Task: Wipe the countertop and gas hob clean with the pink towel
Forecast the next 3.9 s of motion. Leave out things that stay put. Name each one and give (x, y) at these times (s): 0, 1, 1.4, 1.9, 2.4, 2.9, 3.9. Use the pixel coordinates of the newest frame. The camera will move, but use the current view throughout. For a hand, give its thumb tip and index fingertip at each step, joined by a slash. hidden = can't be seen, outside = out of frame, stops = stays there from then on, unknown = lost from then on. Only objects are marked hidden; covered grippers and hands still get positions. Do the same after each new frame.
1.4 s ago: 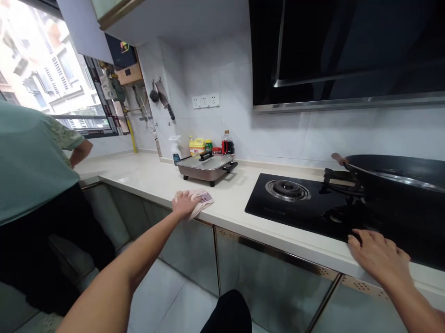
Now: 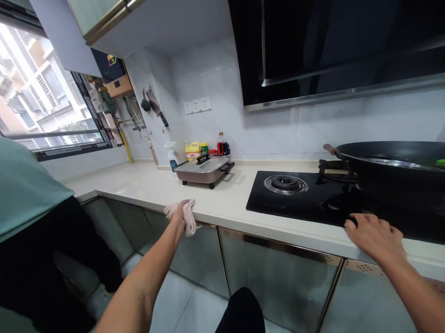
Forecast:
pink towel: hidden hidden hidden (267, 226) (270, 227) (263, 225) outside
right hand: (348, 219)/(352, 216) (349, 219)/(350, 216) (349, 219)/(349, 216) (285, 243)/(276, 229) (263, 250)/(259, 221) (262, 228)/(257, 216) outside

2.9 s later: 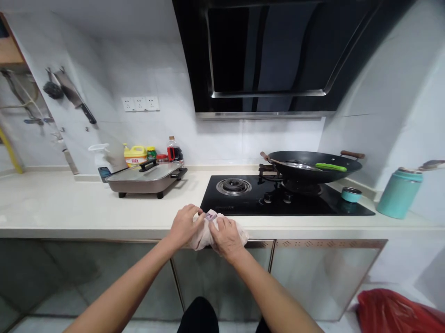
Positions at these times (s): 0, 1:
pink towel: (216, 231) (328, 210)
right hand: (215, 235)/(209, 224) (331, 203)/(343, 195)

